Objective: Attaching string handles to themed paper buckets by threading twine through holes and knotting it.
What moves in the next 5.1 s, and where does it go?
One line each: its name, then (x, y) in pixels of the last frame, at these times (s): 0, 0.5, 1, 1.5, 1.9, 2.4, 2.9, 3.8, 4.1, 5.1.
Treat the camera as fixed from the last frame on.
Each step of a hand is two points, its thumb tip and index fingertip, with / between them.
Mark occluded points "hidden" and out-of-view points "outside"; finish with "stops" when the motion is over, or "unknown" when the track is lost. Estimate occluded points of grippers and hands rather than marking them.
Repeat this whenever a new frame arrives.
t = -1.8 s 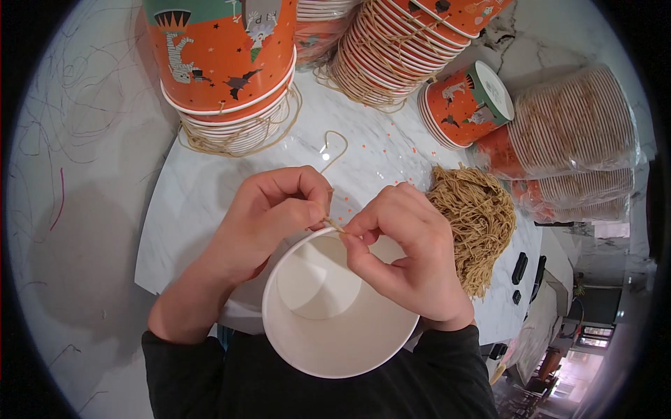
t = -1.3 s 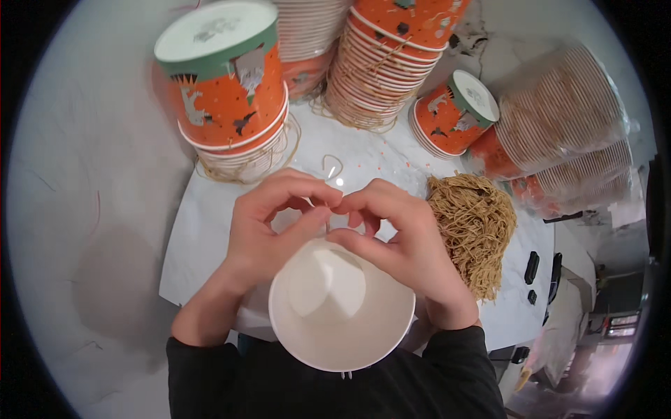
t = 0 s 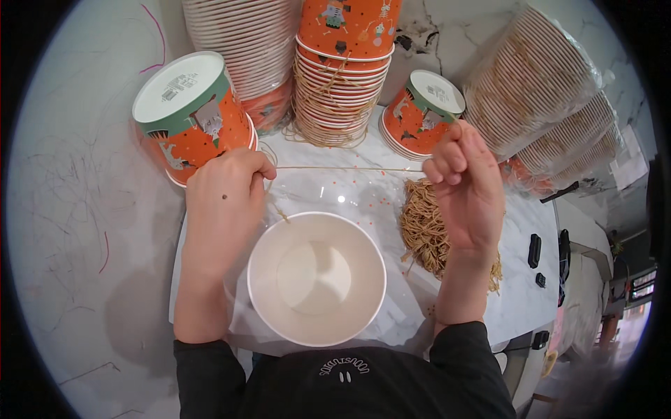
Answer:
orange Halloween paper bucket: (317, 279) (317, 279) (317, 279) (349, 208) (354, 219) (345, 228) (354, 220) (370, 237) (370, 231) (373, 230)
piece of tan twine: (335, 169) (355, 204) (365, 217) (390, 209) (365, 208) (354, 203) (374, 180) (368, 206) (375, 212) (376, 217)
left hand: (258, 174)/(265, 175) (356, 222)/(366, 190) (330, 277)/(341, 249) (327, 240)/(343, 208) (331, 232)/(341, 184) (321, 228)/(336, 172) (336, 196)/(348, 187) (357, 212)/(363, 213) (357, 213)/(358, 212) (358, 216)/(358, 224)
right hand: (468, 131)/(448, 133) (388, 201)/(379, 186) (392, 218)/(390, 204) (409, 209)/(414, 199) (380, 220)/(382, 208) (367, 227)/(363, 210) (382, 187)/(391, 177) (382, 207)/(387, 198) (387, 212)/(392, 203) (387, 215)/(391, 206)

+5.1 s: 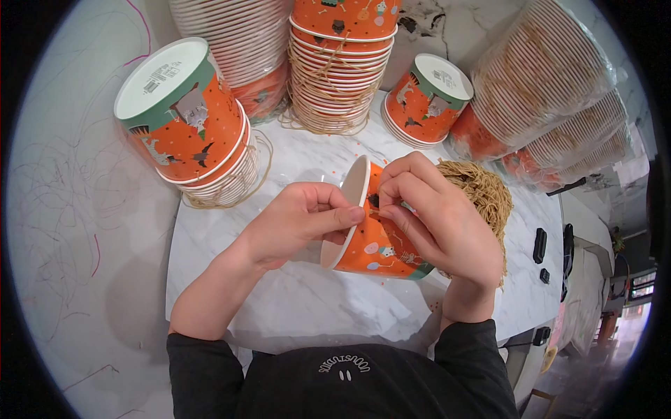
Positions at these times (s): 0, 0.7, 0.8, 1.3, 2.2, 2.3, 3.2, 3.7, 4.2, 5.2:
orange Halloween paper bucket: (373, 228) (376, 229) (376, 229) (377, 229) (327, 224) (336, 220) (371, 276) (364, 277) (351, 283) (351, 283)
piece of tan twine: (376, 214) (375, 215) (375, 215) (371, 208) (321, 207) (325, 216) (317, 193) (304, 261) (307, 260) (314, 259)
left hand: (357, 212)/(357, 220) (355, 218)/(367, 212) (356, 218)/(368, 212) (356, 218)/(366, 219) (343, 277)/(339, 268) (338, 275)/(334, 267) (310, 176)/(318, 193) (330, 195)/(332, 183) (328, 195)/(320, 186) (337, 194)/(337, 192)
right hand: (388, 212)/(393, 201) (387, 215)/(391, 205) (388, 214)/(391, 204) (390, 215)/(394, 205) (365, 274)/(351, 230) (365, 260)/(347, 225) (362, 217)/(349, 204) (363, 206)/(358, 191) (356, 190)/(355, 179) (350, 205)/(348, 188)

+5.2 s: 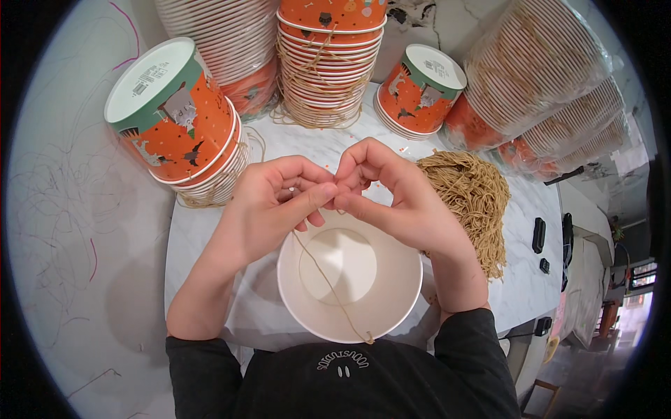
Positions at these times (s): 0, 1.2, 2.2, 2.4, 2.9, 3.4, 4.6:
left hand: (330, 187)/(330, 185) (316, 196)/(319, 185) (318, 192)/(326, 197) (322, 189)/(328, 196) (325, 202)/(324, 209) (318, 201)/(313, 197) (325, 185)/(323, 178)
right hand: (343, 198)/(341, 181) (344, 204)/(339, 175) (334, 217)/(343, 205) (335, 213)/(340, 203) (346, 214)/(348, 205) (339, 204)/(335, 192) (347, 177)/(346, 177)

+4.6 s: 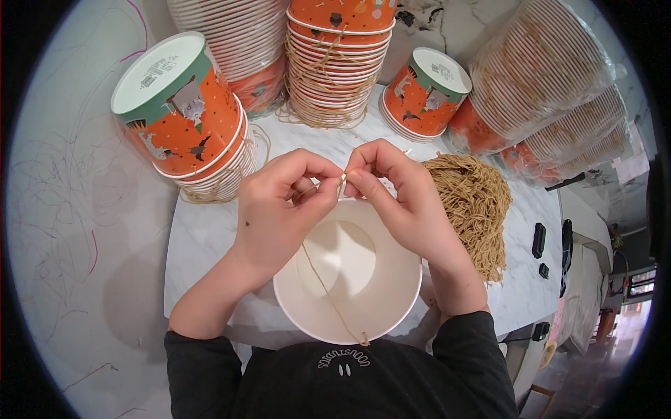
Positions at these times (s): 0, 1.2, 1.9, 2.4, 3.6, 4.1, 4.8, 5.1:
right hand: (353, 176)/(352, 176) (348, 181)/(352, 175) (344, 183)/(345, 176) (346, 188)/(347, 178) (348, 190)/(351, 184) (345, 190)/(352, 182) (347, 189)/(350, 181) (342, 195)/(344, 187)

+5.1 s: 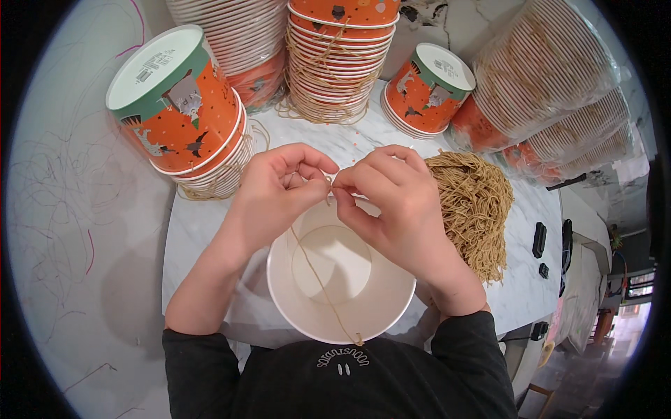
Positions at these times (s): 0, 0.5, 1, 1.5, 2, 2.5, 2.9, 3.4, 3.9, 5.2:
piece of tan twine: (305, 253) (297, 256) (302, 260) (305, 235) (305, 235) (301, 243) (300, 241) (295, 246) (296, 246) (272, 249)
left hand: (324, 180)/(327, 174) (317, 185)/(319, 183) (309, 199)/(317, 186) (322, 173)/(322, 160) (314, 176)/(310, 162) (307, 175)/(294, 162) (309, 175)/(299, 163) (298, 186)/(306, 177) (313, 178)/(309, 176) (294, 191)/(298, 177)
right hand: (344, 194)/(346, 185) (337, 215)/(333, 207) (336, 206)/(335, 197) (348, 171)/(349, 166) (343, 180)/(350, 172) (332, 192)/(342, 183) (333, 193)/(335, 179) (330, 187)/(327, 188) (330, 188)/(333, 186) (339, 206)/(347, 197)

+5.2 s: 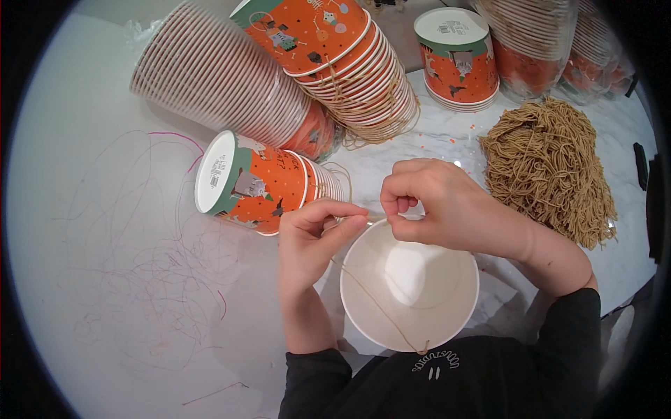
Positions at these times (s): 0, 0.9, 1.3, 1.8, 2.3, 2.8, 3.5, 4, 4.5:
orange Halloween paper bucket: (410, 284) (413, 290) (419, 284) (415, 293) (323, 211) (162, 175) (181, 180) (110, 209) (125, 222)
piece of tan twine: (351, 275) (363, 269) (368, 259) (348, 284) (332, 339) (234, 211) (240, 229) (176, 259) (204, 256)
orange Halloween paper bucket: (248, 182) (248, 182) (248, 182) (248, 182) (248, 182) (248, 182) (249, 208) (165, 200) (190, 204)
left hand: (362, 222)/(361, 209) (361, 213)/(338, 200) (351, 210)/(321, 187) (325, 274)/(278, 271) outside (262, 241)/(215, 225) (225, 219)/(197, 211) (158, 269)/(157, 230) (176, 267)/(168, 241)
right hand: (399, 224)/(404, 212) (389, 228)/(395, 224) (396, 221)/(400, 214) (389, 241)/(383, 230) (402, 199)/(373, 147) (230, 132)/(193, 91) (271, 169)/(225, 113) (214, 189)/(203, 189) (306, 222)/(308, 207)

